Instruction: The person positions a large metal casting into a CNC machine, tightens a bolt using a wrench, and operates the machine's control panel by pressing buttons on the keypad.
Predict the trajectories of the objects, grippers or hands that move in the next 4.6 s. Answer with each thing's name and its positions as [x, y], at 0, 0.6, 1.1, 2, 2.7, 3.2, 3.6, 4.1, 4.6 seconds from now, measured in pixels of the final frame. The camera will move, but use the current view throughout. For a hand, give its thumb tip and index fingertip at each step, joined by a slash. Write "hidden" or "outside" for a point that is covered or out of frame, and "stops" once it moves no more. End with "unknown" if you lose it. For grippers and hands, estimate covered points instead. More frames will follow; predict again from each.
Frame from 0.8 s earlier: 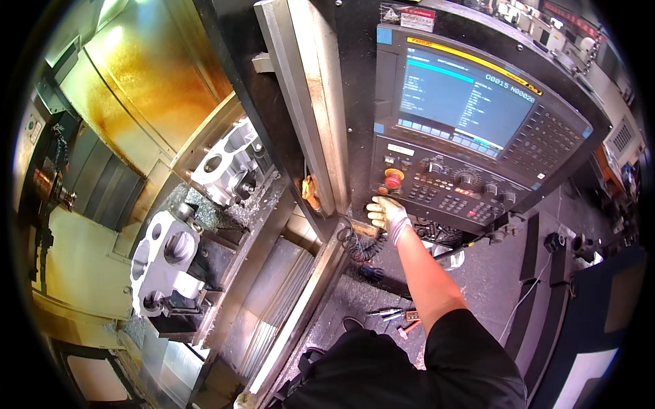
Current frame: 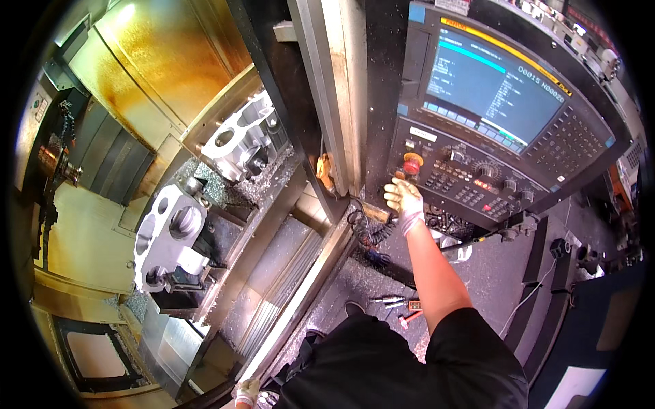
black sliding machine door with window and bar handle: [302, 102] [302, 102] [302, 102] [302, 102] [314, 90] [83, 296] [92, 371] hidden [118, 389]
left hand: [255, 381]/[256, 380] [253, 373]/[252, 370] [271, 388]/[269, 388] outside outside outside outside outside outside
right hand: [400, 183]/[393, 181] [397, 176]/[387, 174] [404, 173]/[390, 171] [363, 110]/[371, 93] outside [39, 182]/[64, 160] [67, 353]/[59, 314] outside/[101, 402] outside

